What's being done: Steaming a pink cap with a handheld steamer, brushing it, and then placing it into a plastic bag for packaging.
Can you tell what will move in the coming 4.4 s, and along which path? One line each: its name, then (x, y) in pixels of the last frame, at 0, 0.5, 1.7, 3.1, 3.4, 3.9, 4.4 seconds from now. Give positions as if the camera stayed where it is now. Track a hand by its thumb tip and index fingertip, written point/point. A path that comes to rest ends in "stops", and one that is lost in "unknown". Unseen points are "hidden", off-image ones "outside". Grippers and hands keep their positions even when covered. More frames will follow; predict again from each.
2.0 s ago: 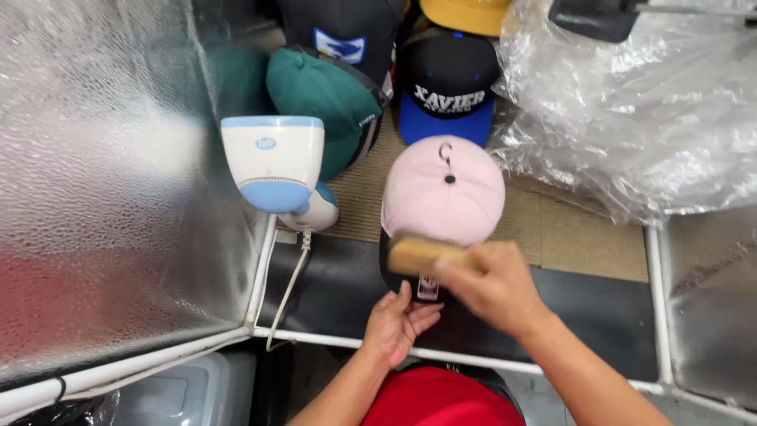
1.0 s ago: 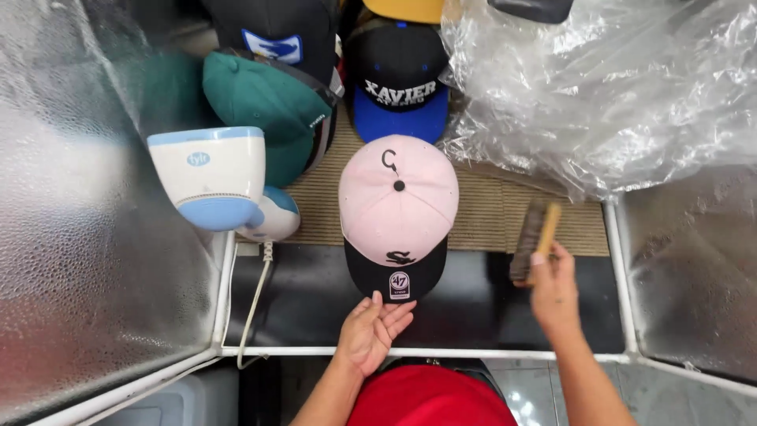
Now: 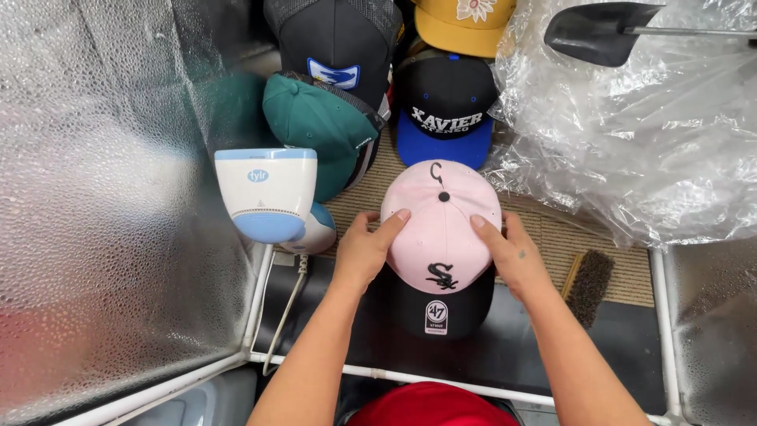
pink cap with black brim: (441, 245) (439, 243) (443, 243) (448, 256) (456, 291) (451, 290) (468, 258)
left hand: (405, 210)/(375, 216) (413, 168)/(389, 182) (391, 192)/(366, 187) (445, 273)/(446, 250) (460, 291)/(462, 264) (424, 208)/(423, 178) (380, 216)/(385, 211)
right hand: (477, 214)/(493, 218) (479, 182)/(482, 193) (488, 194)/(499, 194) (484, 214)/(501, 251) (489, 273)/(463, 227) (509, 257)/(482, 218) (560, 216)/(515, 190)

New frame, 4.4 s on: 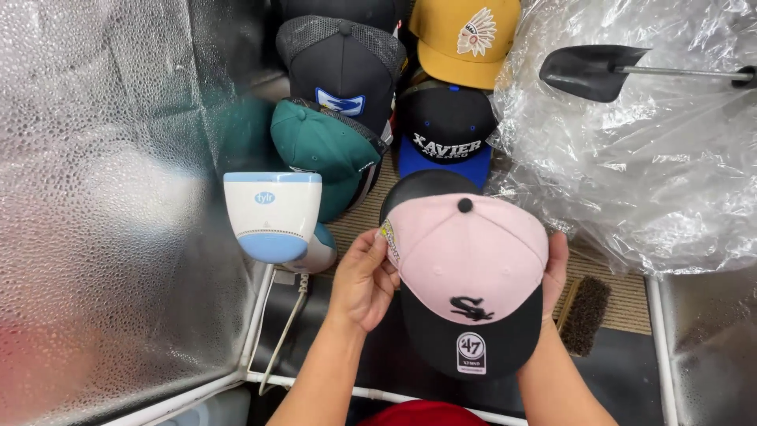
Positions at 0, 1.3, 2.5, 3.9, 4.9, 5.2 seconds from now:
pink cap with black brim: (467, 282) (438, 207) (449, 201) (436, 216) stops
black shoe tree with metal rod: (621, 70) (621, 70) (621, 70) outside (591, 124) (618, 114)
left hand: (382, 238)/(387, 234) (367, 180)/(368, 180) (477, 211)/(475, 177) (597, 7)/(601, 12) outside outside
right hand: (557, 244)/(513, 217) (501, 194)/(499, 185) (588, 210)/(580, 196) (747, 28)/(750, 23) (628, 106)/(610, 79) (664, 111)/(643, 93)

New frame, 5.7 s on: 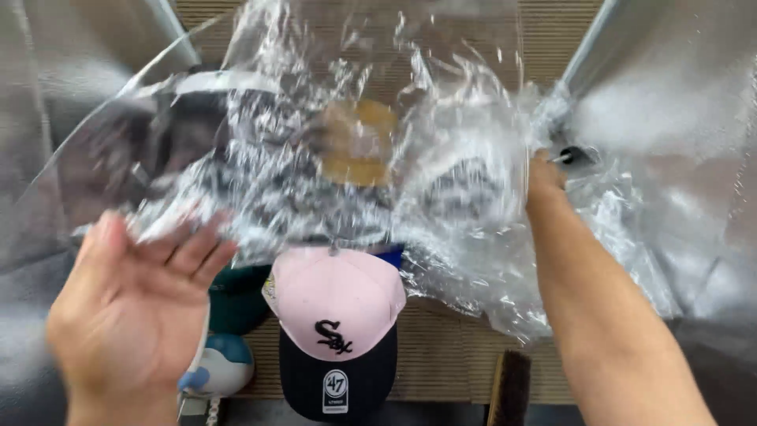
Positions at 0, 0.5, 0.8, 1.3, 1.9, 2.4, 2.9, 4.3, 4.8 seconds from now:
black shoe tree with metal rod: (565, 157) (479, 187) stops
clear plastic bag: (307, 148) outside outside outside outside outside outside outside outside
left hand: (110, 223)/(170, 210) outside outside outside outside outside outside outside (253, 423)/(233, 413)
right hand: (530, 178)/(527, 165) (525, 394)/(452, 330) outside outside outside outside outside/(508, 420) outside outside/(508, 416)

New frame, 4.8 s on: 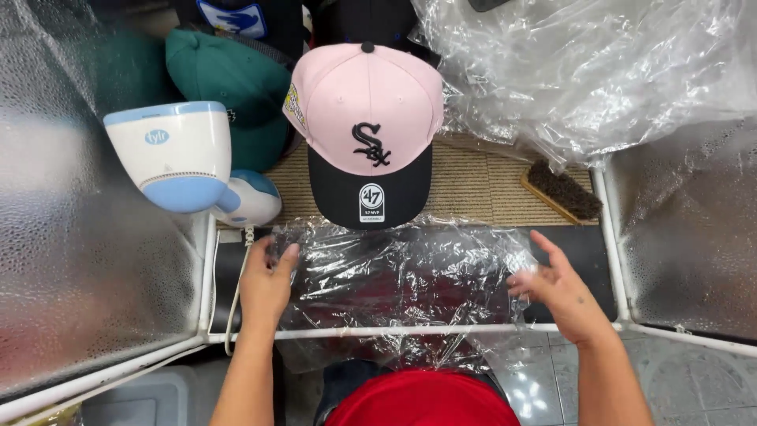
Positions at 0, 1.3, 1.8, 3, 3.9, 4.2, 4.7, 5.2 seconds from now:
pink cap with black brim: (367, 133) (367, 133) (367, 133) (367, 133) (367, 133) (367, 133) (368, 137) (721, 192)
clear plastic bag: (402, 284) (422, 291) (418, 294) (420, 286) (424, 278) (421, 280) (426, 283) (433, 279)
left hand: (294, 242)/(272, 238) (299, 348)/(307, 356) (292, 350)/(287, 356) (274, 243)/(272, 242) (361, 261)/(336, 241) (358, 262)/(335, 227) (373, 254)/(336, 227) (409, 252)/(412, 242)
right hand: (519, 277)/(535, 232) (545, 302)/(594, 276) (558, 284)/(571, 271) (528, 204)/(522, 190) (522, 180)/(525, 180) (530, 193)/(540, 195) (349, 130)/(351, 33) (748, 248)/outside

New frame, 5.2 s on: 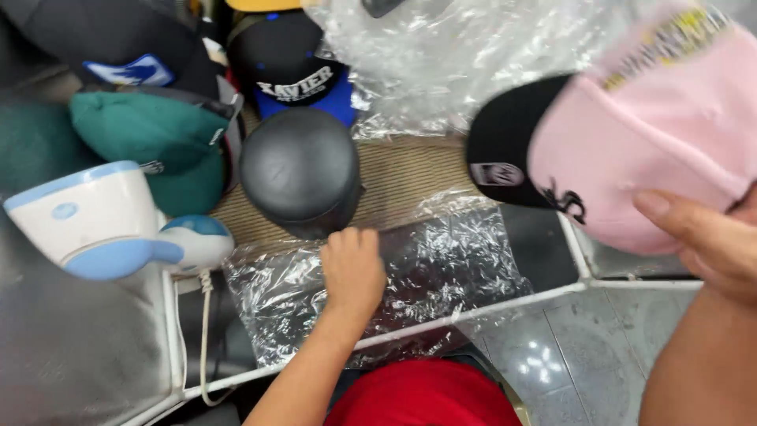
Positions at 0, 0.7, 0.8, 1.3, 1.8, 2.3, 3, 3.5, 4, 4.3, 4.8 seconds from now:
pink cap with black brim: (627, 142) (637, 217) (629, 213) (535, 244) (455, 266) (444, 263) (415, 289) (429, 272) (435, 274) stops
clear plastic bag: (396, 278) (364, 278) (367, 280) (370, 277) (388, 283) (394, 274) (404, 290) (440, 287) (440, 296) (447, 294) (441, 290)
left hand: (367, 257)/(368, 247) (476, 260)/(490, 256) (471, 263)/(483, 259) (505, 273)/(506, 273) (548, 282)/(537, 277) (560, 313)/(562, 325) (560, 334)/(562, 345) (346, 330)/(328, 323) (318, 336)/(271, 322) (315, 363)/(307, 377) (267, 232)/(269, 235)
right hand: (644, 195)/(674, 108) (654, 256)/(686, 213) (653, 249)/(683, 203) (567, 250)/(549, 204) (518, 282)/(507, 247) (499, 289)/(489, 258) (484, 304)/(477, 275) (465, 283)/(442, 252) (460, 289)/(444, 257) (468, 277)/(451, 258) (461, 278)/(452, 259)

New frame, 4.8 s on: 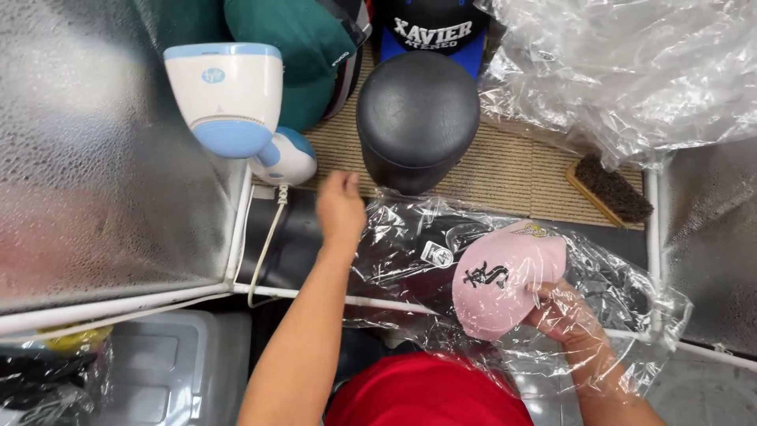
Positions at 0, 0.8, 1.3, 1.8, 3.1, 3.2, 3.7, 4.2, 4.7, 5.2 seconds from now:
pink cap with black brim: (491, 275) (446, 268) (438, 276) (464, 278) stops
clear plastic bag: (509, 290) (492, 292) (516, 278) (526, 288) (563, 276) (558, 275) (560, 287) (557, 287) (586, 300) (577, 286)
left hand: (352, 176)/(352, 179) (543, 341)/(581, 340) (563, 277)/(552, 216) (542, 214)/(531, 213) (536, 178)/(537, 173) (536, 176)/(535, 173) (552, 186)/(552, 160) (562, 199)/(563, 188) (662, 246)/(672, 254) (660, 177)/(662, 176)
right hand: (524, 288)/(520, 266) (484, 278)/(483, 260) (551, 287)/(517, 293) (622, 383)/(607, 373) (673, 324)/(656, 322) (670, 321)/(656, 323) (712, 279)/(697, 273) (680, 267)/(674, 261) (686, 281)/(680, 270) (676, 356)/(658, 355)

